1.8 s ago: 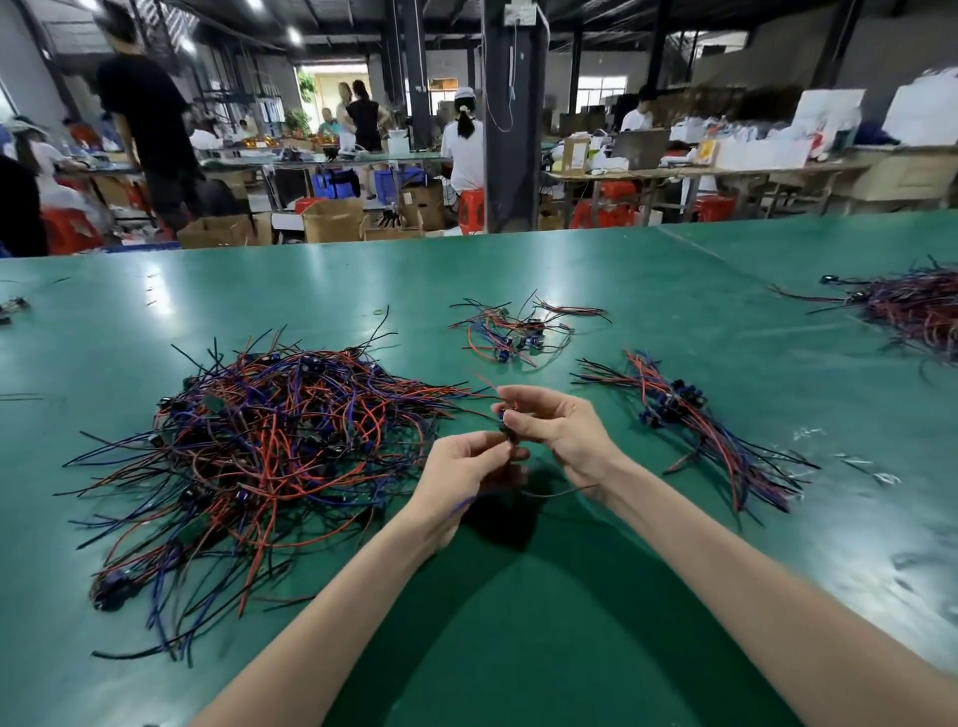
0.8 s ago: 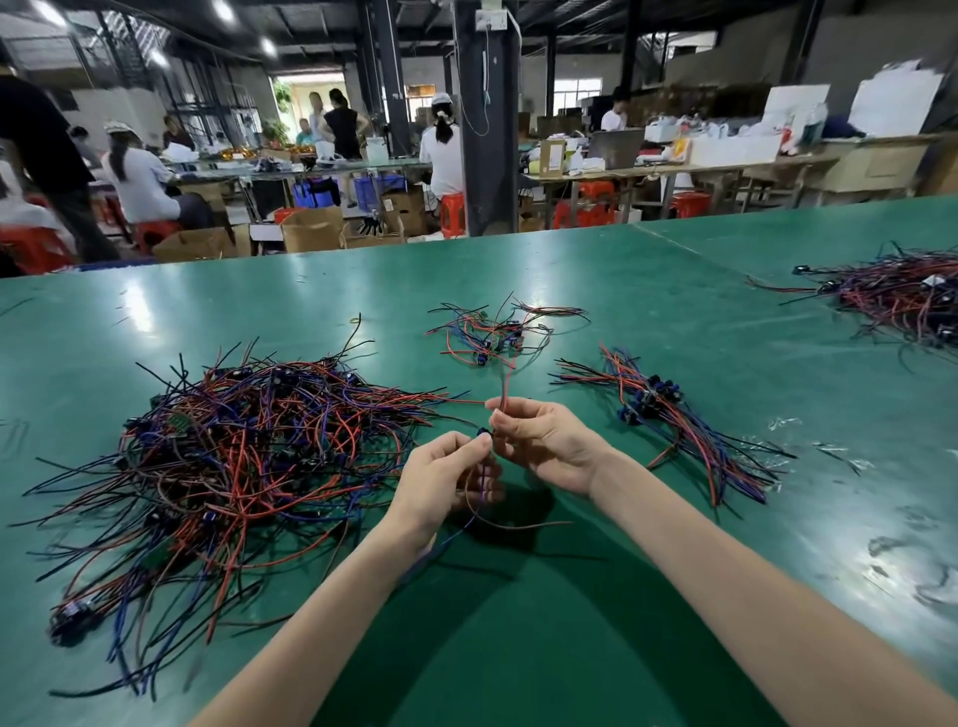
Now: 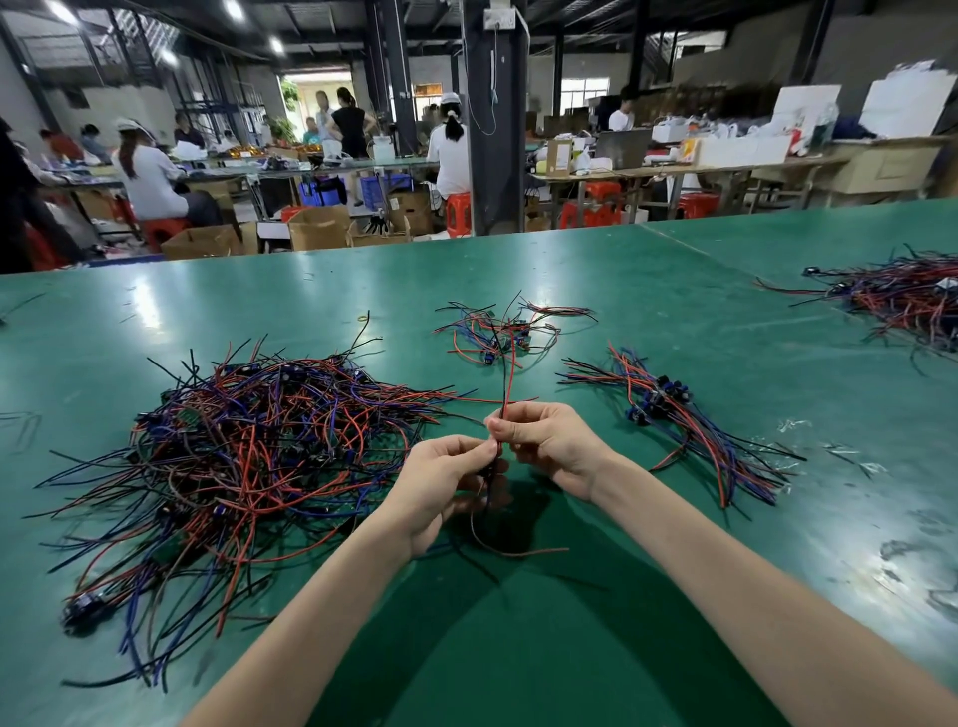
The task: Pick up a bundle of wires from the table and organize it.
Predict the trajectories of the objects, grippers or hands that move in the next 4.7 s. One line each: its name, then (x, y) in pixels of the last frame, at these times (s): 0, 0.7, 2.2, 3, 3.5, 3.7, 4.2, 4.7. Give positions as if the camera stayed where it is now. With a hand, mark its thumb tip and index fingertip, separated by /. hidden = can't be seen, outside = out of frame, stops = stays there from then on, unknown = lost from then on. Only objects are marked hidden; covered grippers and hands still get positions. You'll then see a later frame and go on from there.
wire bundle with black connector: (489, 457) (484, 471) (476, 486) (474, 492) (475, 498) (484, 498) (495, 499) (488, 487)
left hand: (498, 447)/(503, 456) (497, 450)/(503, 457) (503, 470)/(491, 469) (503, 473)/(475, 480) (511, 479)/(482, 485) (519, 478)/(497, 484) (523, 472)/(510, 487) (510, 454)/(511, 459)
right hand: (482, 428)/(489, 426) (479, 430)/(487, 432) (470, 443)/(475, 442) (527, 378)/(534, 387) (535, 375)/(534, 393) (531, 388)/(531, 416) (542, 380)/(540, 400) (503, 393)/(520, 409)

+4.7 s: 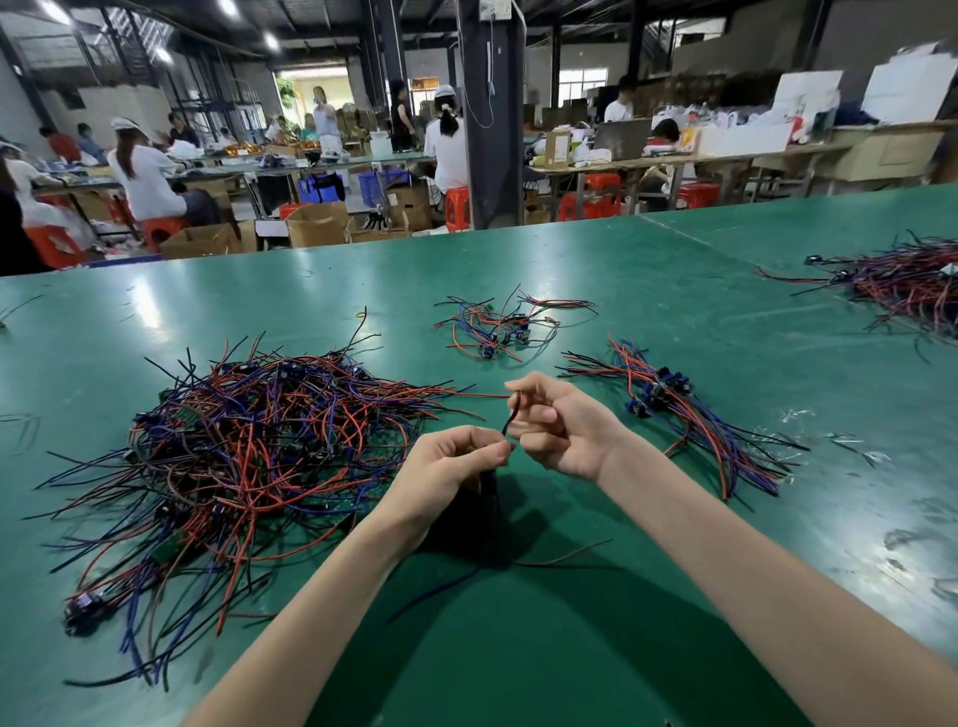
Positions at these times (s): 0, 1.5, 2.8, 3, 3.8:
wire bundle with black connector: (488, 483) (513, 515) (525, 525) (523, 525) (516, 518)
left hand: (510, 448)/(511, 454) (526, 496)/(517, 505) (554, 506)/(539, 513) (549, 505)/(536, 515) (542, 501)/(529, 509)
right hand: (502, 387)/(519, 403) (531, 345)/(526, 375) (523, 368)/(523, 394) (526, 372)/(523, 397) (534, 357)/(531, 385)

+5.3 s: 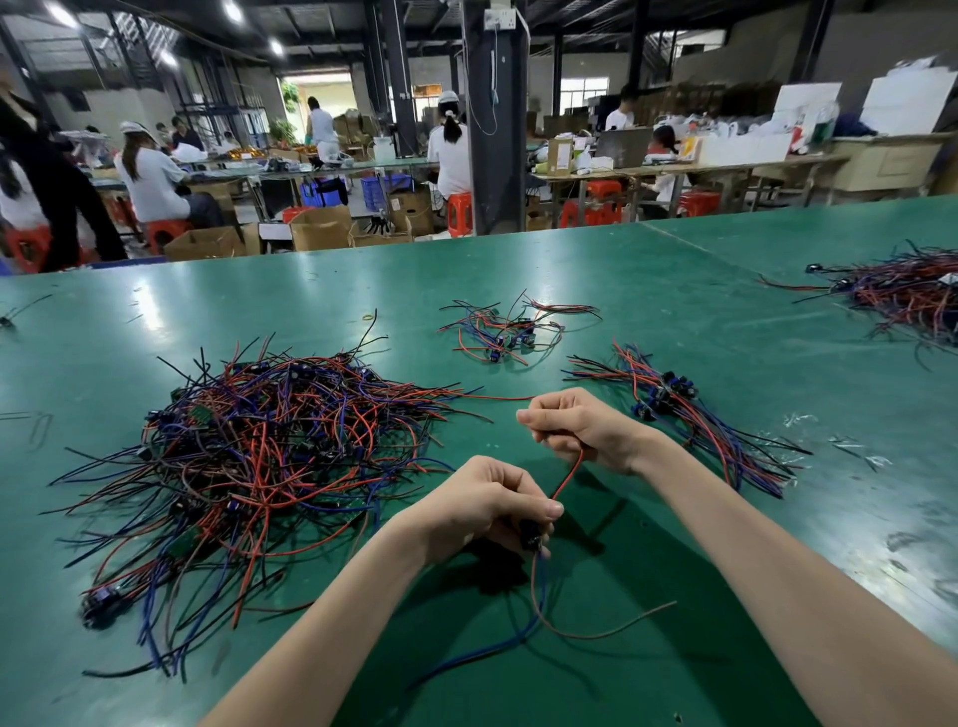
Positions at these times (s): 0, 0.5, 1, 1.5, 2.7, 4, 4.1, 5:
wire bundle with black connector: (531, 532) (522, 522) (522, 519) (523, 529) (495, 480) (460, 412) (458, 410) (443, 404)
left hand: (559, 516)/(545, 522) (549, 504)/(532, 510) (547, 500)/(531, 507) (551, 513)/(536, 520) (516, 453)/(506, 466) (462, 405)/(460, 391) (454, 401)/(455, 388) (428, 393)/(390, 391)
right hand: (513, 415)/(538, 432) (540, 371)/(540, 395) (545, 368)/(540, 390) (533, 368)/(531, 396) (533, 366)/(503, 406) (474, 447)/(459, 444) (479, 452)/(465, 451) (527, 418)/(516, 416)

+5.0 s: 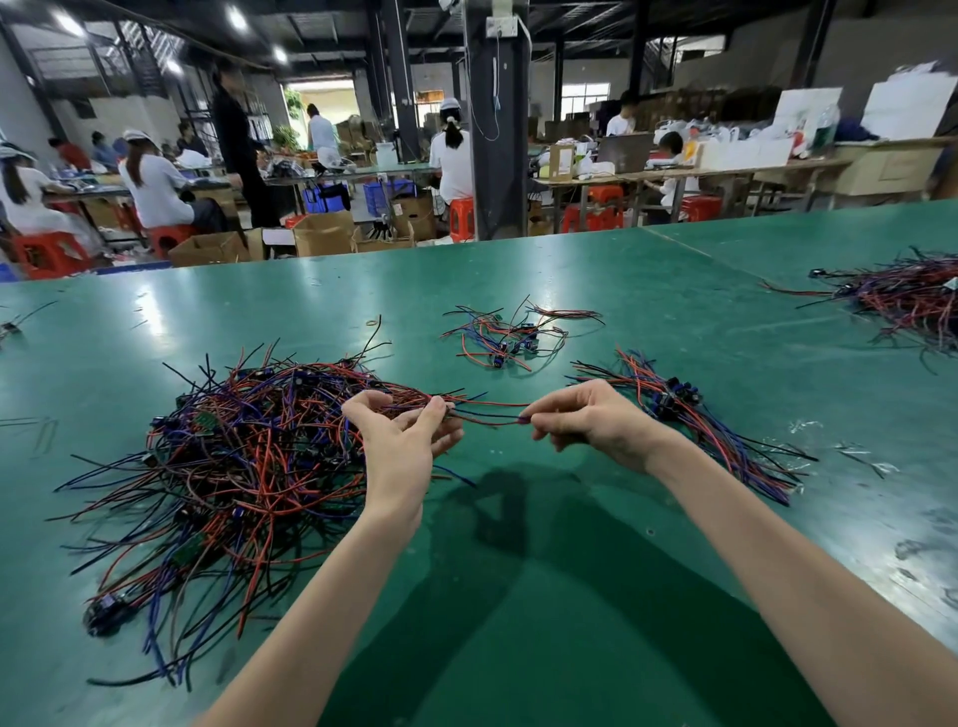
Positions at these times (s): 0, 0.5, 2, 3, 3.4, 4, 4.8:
wire bundle with black connector: (448, 411) (502, 445) (566, 480) (516, 498) (505, 494) (523, 506) (516, 495)
left hand: (433, 400)/(395, 398) (495, 431)/(504, 436) (538, 499)/(551, 496) (521, 476)/(531, 478) (513, 468)/(523, 469) (532, 476)/(543, 486) (529, 470)/(538, 480)
right hand: (531, 425)/(520, 422) (590, 377)/(577, 379) (563, 372)/(560, 375) (526, 410)/(526, 416) (506, 432)/(504, 438) (552, 392)/(546, 403) (549, 408)/(547, 412)

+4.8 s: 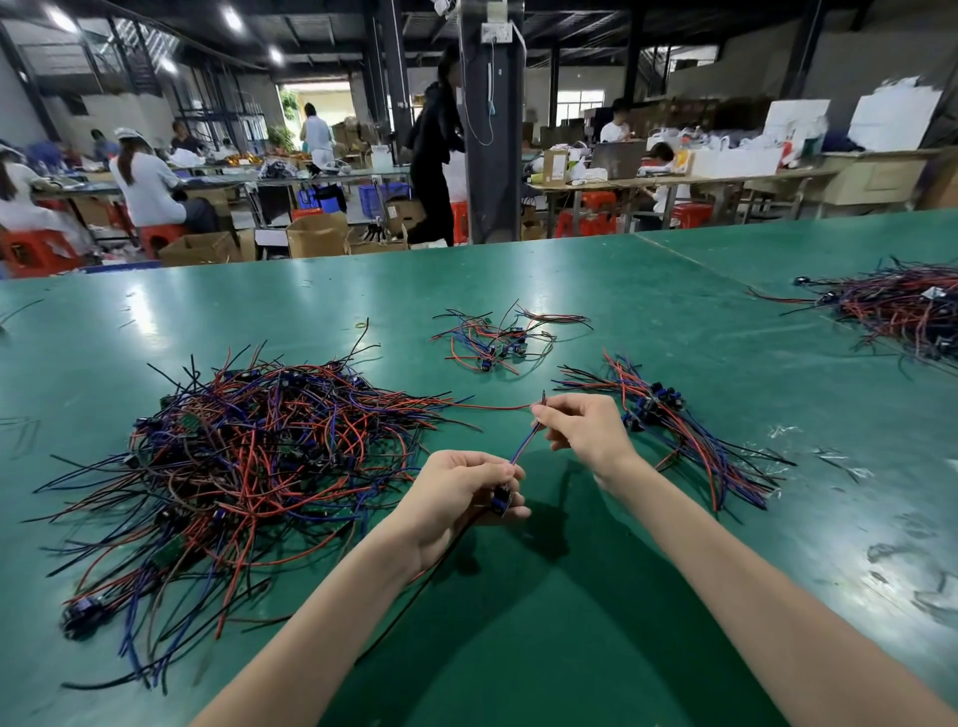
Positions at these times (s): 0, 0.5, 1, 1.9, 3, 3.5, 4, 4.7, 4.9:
wire bundle with black connector: (500, 498) (502, 507) (502, 516) (489, 504) (533, 531) (528, 527) (531, 532) (524, 522) (516, 506)
left hand: (512, 473)/(521, 483) (520, 478)/(527, 488) (530, 487)/(523, 499) (512, 477)/(506, 490) (555, 496)/(538, 507) (551, 494)/(535, 502) (554, 499)/(538, 507) (547, 490)/(533, 498) (528, 468)/(518, 480)
right hand: (534, 411)/(532, 416) (532, 399)/(537, 407) (524, 408)/(533, 406) (528, 392)/(552, 402) (532, 382)/(532, 403) (543, 383)/(541, 403) (547, 392)/(550, 407) (543, 395)/(548, 407) (533, 386)/(521, 408)

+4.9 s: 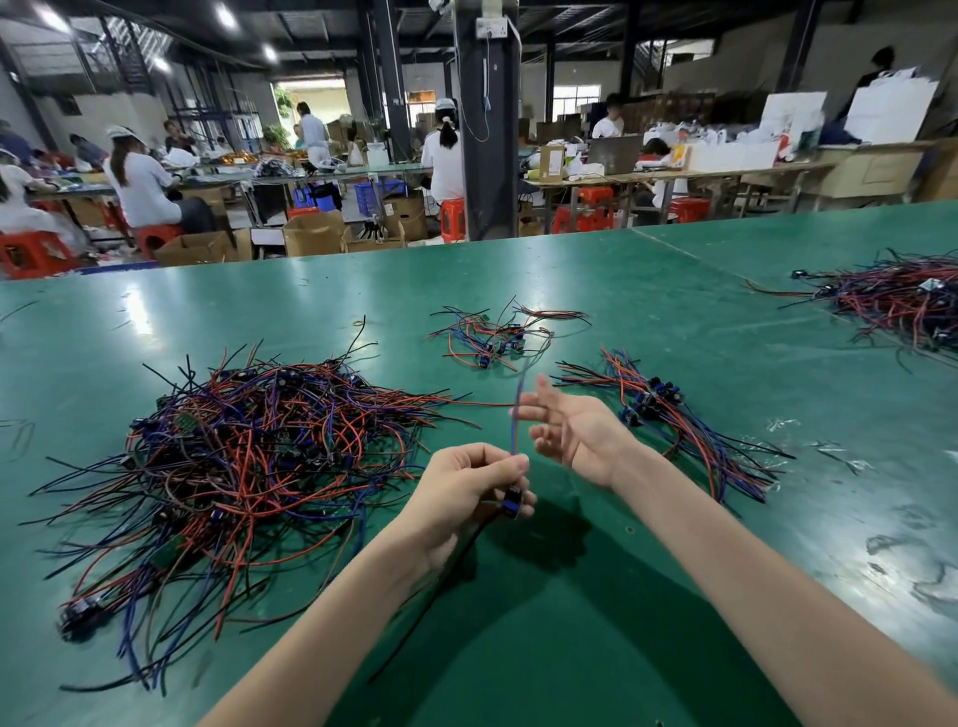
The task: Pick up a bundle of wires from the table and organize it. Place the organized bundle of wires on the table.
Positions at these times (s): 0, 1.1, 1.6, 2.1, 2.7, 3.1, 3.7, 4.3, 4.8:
wire bundle with black connector: (512, 502) (460, 433) (539, 370) (647, 377) hidden hidden hidden hidden hidden
left hand: (524, 463)/(514, 476) (442, 399)/(440, 413) (462, 409)/(465, 401) (460, 419)/(471, 409) (490, 437)/(504, 433) (489, 446)/(505, 444) (317, 338)/(348, 329) (268, 380)/(283, 367) (269, 296)/(266, 300)
right hand: (529, 381)/(517, 403) (456, 463)/(457, 441) (532, 398)/(530, 389) (657, 390)/(659, 377) (659, 400)/(650, 364) (626, 416)/(632, 382) (534, 433)/(533, 431) (524, 419)/(524, 429) (532, 416)/(533, 426)

